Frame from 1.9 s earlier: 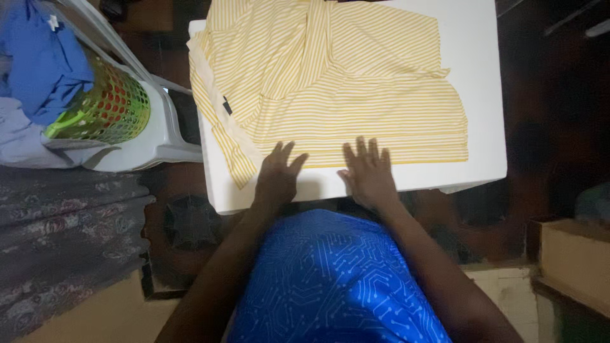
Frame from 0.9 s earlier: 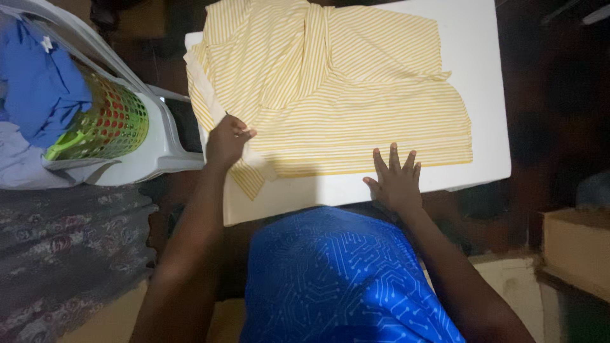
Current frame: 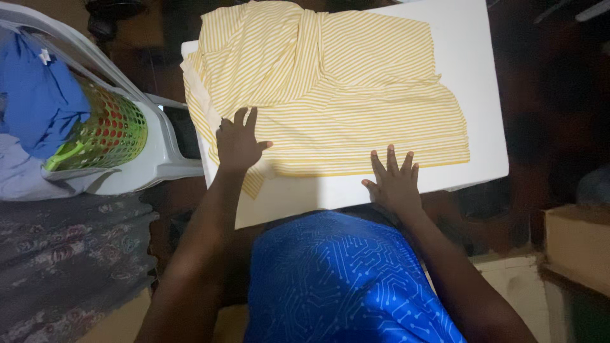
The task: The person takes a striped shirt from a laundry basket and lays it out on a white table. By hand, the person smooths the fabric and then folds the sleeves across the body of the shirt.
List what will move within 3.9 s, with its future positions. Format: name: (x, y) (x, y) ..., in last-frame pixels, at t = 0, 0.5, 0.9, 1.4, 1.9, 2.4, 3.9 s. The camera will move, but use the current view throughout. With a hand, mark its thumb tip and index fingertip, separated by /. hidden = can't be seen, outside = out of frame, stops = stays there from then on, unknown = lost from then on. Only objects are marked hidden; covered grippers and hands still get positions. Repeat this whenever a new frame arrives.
yellow and white striped shirt: (320, 95) (320, 95) (321, 93) (325, 93) (322, 97) (319, 100) (303, 110)
left hand: (271, 143)/(256, 109) (310, 167)/(302, 160) (320, 180)/(314, 162) (324, 190)/(317, 165) (315, 186)/(309, 170) (237, 167)/(227, 171) (285, 166)/(276, 162)
right hand: (363, 183)/(373, 153) (375, 175)/(380, 155) (431, 81)/(429, 80) (438, 67)/(441, 61) (460, 150)/(488, 134) (452, 145)/(462, 150) (366, 147)/(397, 133)

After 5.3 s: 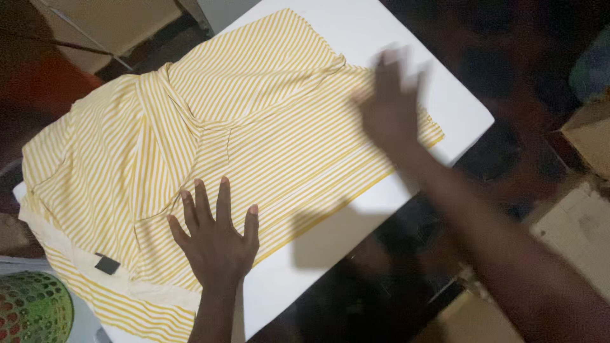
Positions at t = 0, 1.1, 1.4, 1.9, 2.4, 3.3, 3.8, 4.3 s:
left hand: (254, 208)/(222, 180) (257, 211)/(225, 183) (260, 208)/(226, 180) (248, 198)/(220, 172) (253, 199)/(222, 172) (246, 194)/(212, 167) (252, 193)/(224, 163) (252, 193)/(224, 163)
right hand: (349, 96)/(380, 56) (329, 110)/(336, 67) (340, 83)/(366, 45) (308, 184)/(314, 137) (362, 132)/(386, 90) (358, 121)/(380, 79) (286, 189)/(286, 140) (293, 142)/(302, 90)

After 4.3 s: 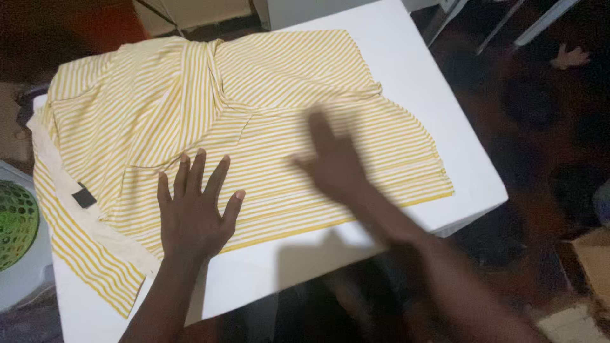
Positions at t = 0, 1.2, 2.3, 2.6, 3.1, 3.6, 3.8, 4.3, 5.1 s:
left hand: (240, 193)/(224, 156) (238, 191)/(220, 155) (236, 196)/(200, 154) (232, 195)/(194, 155) (214, 211)/(189, 170) (112, 206)/(86, 180) (177, 210)/(165, 180) (202, 227)/(137, 171) (143, 275)/(137, 299)
right hand: (296, 159)/(321, 113) (246, 117)/(245, 82) (252, 224)/(268, 169) (384, 173)/(412, 135) (414, 173)/(439, 138) (415, 172)/(438, 138) (416, 173)/(438, 138) (416, 169)/(439, 140) (417, 168)/(442, 133)

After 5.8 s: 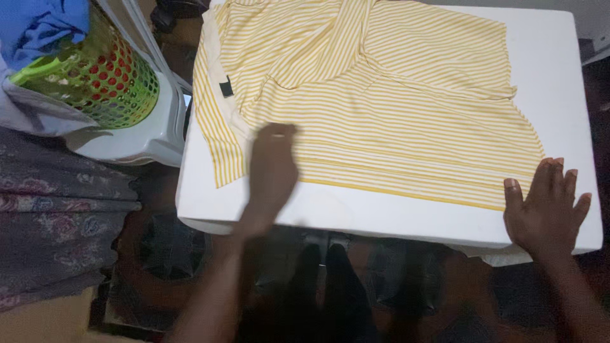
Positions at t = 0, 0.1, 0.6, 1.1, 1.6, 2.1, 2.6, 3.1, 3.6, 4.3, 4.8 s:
left hand: (282, 141)/(288, 126) (311, 149)/(310, 127) (295, 139)/(275, 107) (299, 142)/(279, 108) (301, 137)/(281, 103) (382, 113)/(374, 79) (390, 120)/(377, 77) (390, 123)/(375, 80) (387, 120)/(376, 80) (374, 110)/(367, 89) (315, 149)/(306, 114)
right hand: (512, 185)/(553, 162) (512, 185)/(553, 162) (515, 182)/(552, 161) (301, 157)/(329, 113) (514, 148)/(559, 126) (392, 125)/(417, 88) (465, 110)/(486, 86) (503, 103)/(543, 79) (411, 161)/(445, 123) (508, 159)/(548, 136) (502, 162)/(543, 136)

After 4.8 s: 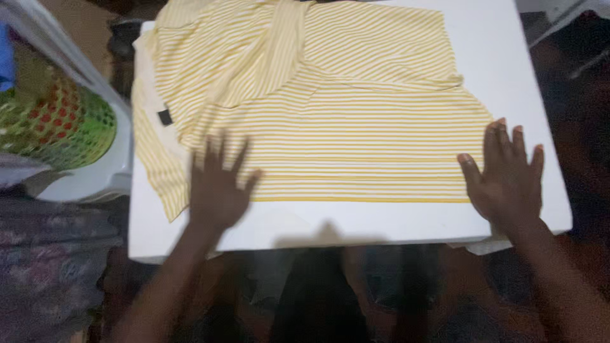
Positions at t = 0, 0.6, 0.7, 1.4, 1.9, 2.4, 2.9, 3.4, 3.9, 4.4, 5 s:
left hand: (263, 172)/(248, 135) (227, 166)/(180, 135) (227, 166)/(181, 134) (229, 165)/(182, 129) (241, 172)/(189, 135) (247, 184)/(198, 145) (265, 210)/(253, 172) (299, 233)/(280, 195) (299, 240)/(275, 196) (286, 237)/(266, 194) (246, 167)/(256, 144)
right hand: (461, 157)/(497, 124) (460, 156)/(492, 123) (458, 152)/(490, 120) (466, 154)/(503, 120) (480, 159)/(515, 124) (476, 191)/(508, 169) (495, 165)/(498, 172) (494, 143)/(517, 118) (487, 133)/(503, 107) (417, 220)/(434, 181) (383, 222)/(396, 187)

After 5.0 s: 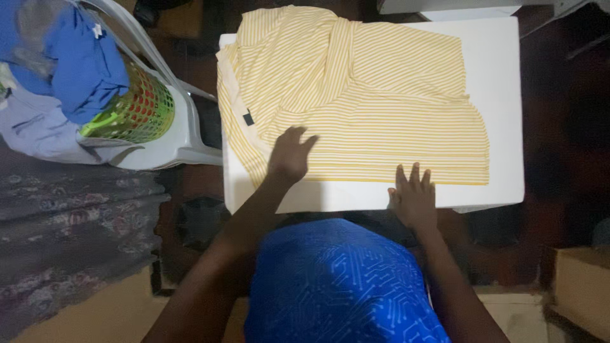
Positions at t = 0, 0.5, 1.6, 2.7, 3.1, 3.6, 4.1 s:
yellow and white striped shirt: (348, 103) (348, 103) (348, 103) (347, 101) (337, 116) (338, 145) (321, 140)
left hand: (305, 150)/(313, 135) (309, 157)/(291, 110) (279, 173)/(239, 149) (270, 130)/(280, 121) (246, 87)/(277, 64) (290, 198)/(301, 173) (192, 152)/(226, 132)
right hand: (392, 189)/(404, 166) (393, 191)/(404, 167) (411, 199)/(425, 177) (456, 171)/(461, 166) (404, 215)/(413, 212) (358, 106)/(363, 118) (422, 68)/(411, 71)

